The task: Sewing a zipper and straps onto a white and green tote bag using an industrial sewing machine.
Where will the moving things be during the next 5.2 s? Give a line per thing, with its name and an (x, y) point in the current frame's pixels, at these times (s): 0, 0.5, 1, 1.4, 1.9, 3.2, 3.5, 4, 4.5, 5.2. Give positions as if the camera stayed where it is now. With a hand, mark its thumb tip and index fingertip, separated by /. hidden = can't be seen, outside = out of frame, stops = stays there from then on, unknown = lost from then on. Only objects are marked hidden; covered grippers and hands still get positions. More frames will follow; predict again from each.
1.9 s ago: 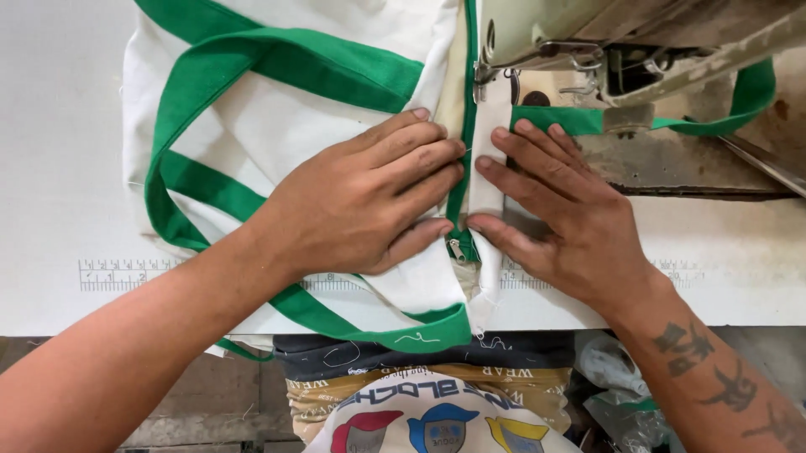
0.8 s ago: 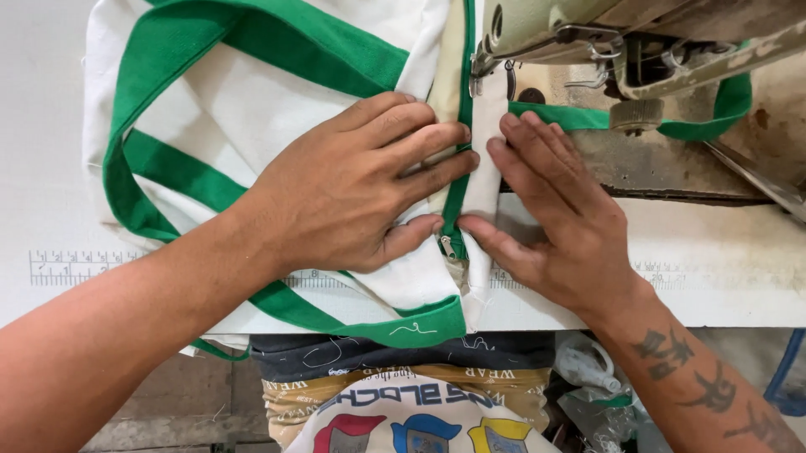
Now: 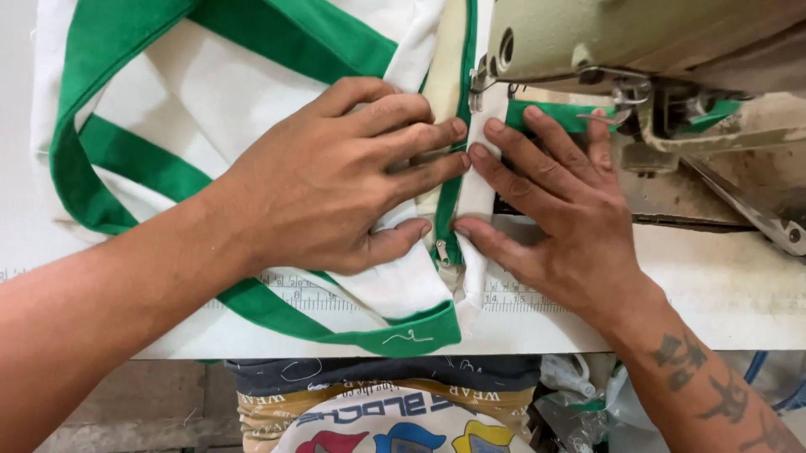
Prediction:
white tote bag with green straps: (271, 107) (270, 85) (293, 153) (316, 130) (327, 120) (291, 105) (298, 96) (302, 102) (289, 101) (282, 74)
left hand: (435, 228)/(470, 151) (440, 216)/(471, 133) (472, 369)/(444, 379) (490, 296)/(489, 256) (460, 226)/(446, 215) (461, 224)/(468, 192) (475, 226)/(490, 156) (463, 215)/(470, 162) (453, 210)/(456, 161) (451, 271)/(461, 211)
right hand: (461, 218)/(472, 152) (462, 199)/(474, 139) (488, 203)/(501, 157) (478, 313)/(469, 286) (475, 296)/(461, 278) (488, 298)/(465, 280) (488, 319)/(467, 276) (474, 213)/(482, 153) (477, 211)/(477, 153) (480, 188)/(480, 126)

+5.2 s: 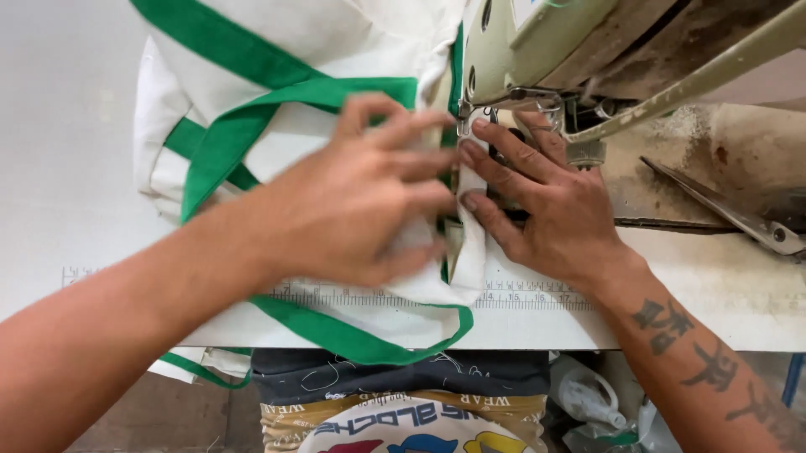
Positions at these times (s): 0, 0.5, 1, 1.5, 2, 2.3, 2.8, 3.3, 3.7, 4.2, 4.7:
white tote bag with green straps: (302, 113) (276, 85) (300, 64) (325, 124) (324, 127) (316, 136) (313, 140) (309, 134) (302, 114) (315, 154) (317, 134)
left hand: (437, 261)/(449, 215) (492, 328)/(481, 310) (441, 300)/(435, 212) (463, 323)/(444, 216) (457, 188)/(469, 155) (467, 206)/(471, 158) (462, 206)/(468, 158) (465, 209)/(468, 158) (460, 189)/(462, 147) (472, 329)/(454, 331) (459, 254)/(427, 212)
right hand: (470, 199)/(463, 145) (480, 266)/(451, 226) (499, 267)/(465, 231) (498, 274)/(469, 247) (491, 283)/(466, 249) (470, 281)/(459, 255) (474, 225)/(482, 174) (468, 214)/(468, 164) (476, 195)/(477, 146) (504, 209)/(487, 169) (494, 283)/(470, 246)

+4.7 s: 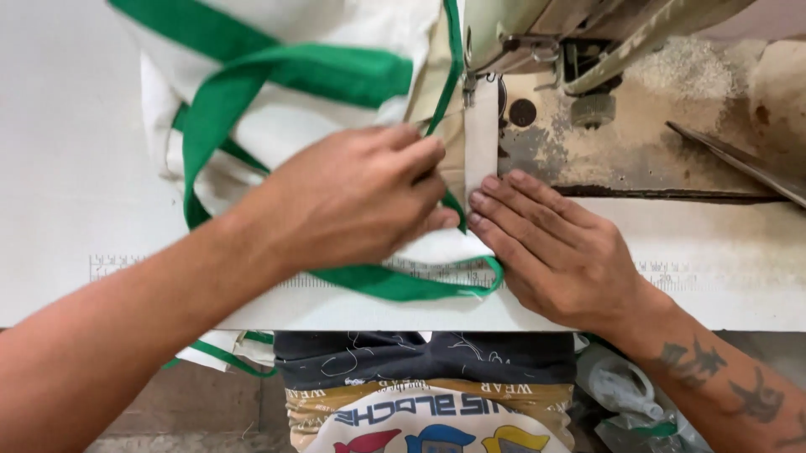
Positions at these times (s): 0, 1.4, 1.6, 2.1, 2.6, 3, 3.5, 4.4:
white tote bag with green straps: (309, 107) (289, 74) (271, 44) (298, 53) (266, 107) (247, 112) (258, 120) (240, 108)
metal scissors: (753, 166) (753, 166) (753, 166) (753, 166) (753, 166) (753, 166) (713, 163) (637, 194)
left hand: (456, 221)/(424, 182) (449, 195)/(455, 133) (398, 210)/(427, 149) (364, 212)/(378, 150) (444, 233)/(415, 150) (455, 219)/(441, 153) (424, 178)/(470, 157) (431, 151)/(466, 164)
right hand: (492, 248)/(467, 212) (491, 199)/(466, 168) (491, 193)/(466, 168) (488, 215)/(467, 176) (483, 268)/(455, 236) (473, 291)/(454, 246) (696, 162)/(738, 162) (571, 213)/(611, 212)

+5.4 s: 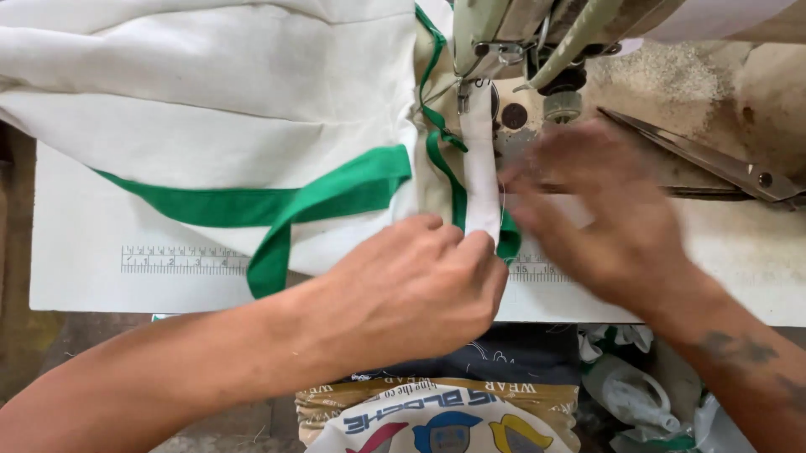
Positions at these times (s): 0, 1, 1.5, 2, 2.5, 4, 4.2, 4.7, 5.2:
white tote bag with green straps: (271, 132) (280, 146) (278, 116) (271, 126) (272, 120) (270, 157) (267, 141) (271, 106) (265, 123)
left hand: (482, 268)/(458, 282) (422, 292)/(426, 266) (480, 239)/(468, 155) (464, 242)/(462, 147) (464, 219)/(455, 136) (438, 224)/(452, 171) (434, 221)/(451, 161) (420, 137)/(449, 125) (453, 107)/(427, 106)
right hand: (522, 199)/(521, 161) (583, 247)/(563, 247) (477, 238)/(470, 217) (481, 234)/(461, 210) (473, 223)/(463, 195) (474, 231)/(456, 207) (474, 220)/(455, 200) (472, 187)/(455, 172) (474, 195)/(456, 171)

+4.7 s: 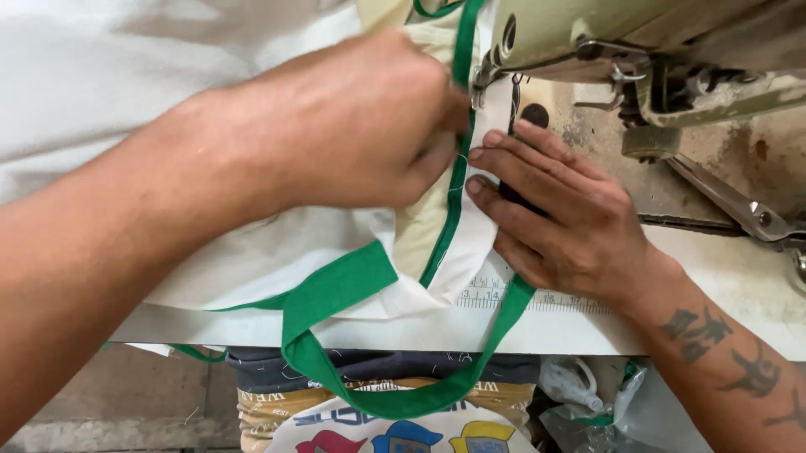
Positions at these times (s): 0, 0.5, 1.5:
white tote bag with green straps: (233, 69) (222, 90) (213, 82)
left hand: (431, 136)/(465, 124) (471, 102)/(434, 93) (501, 175)/outside
right hand: (492, 210)/(471, 187) (490, 217)/(470, 184) (519, 155)/(521, 116)

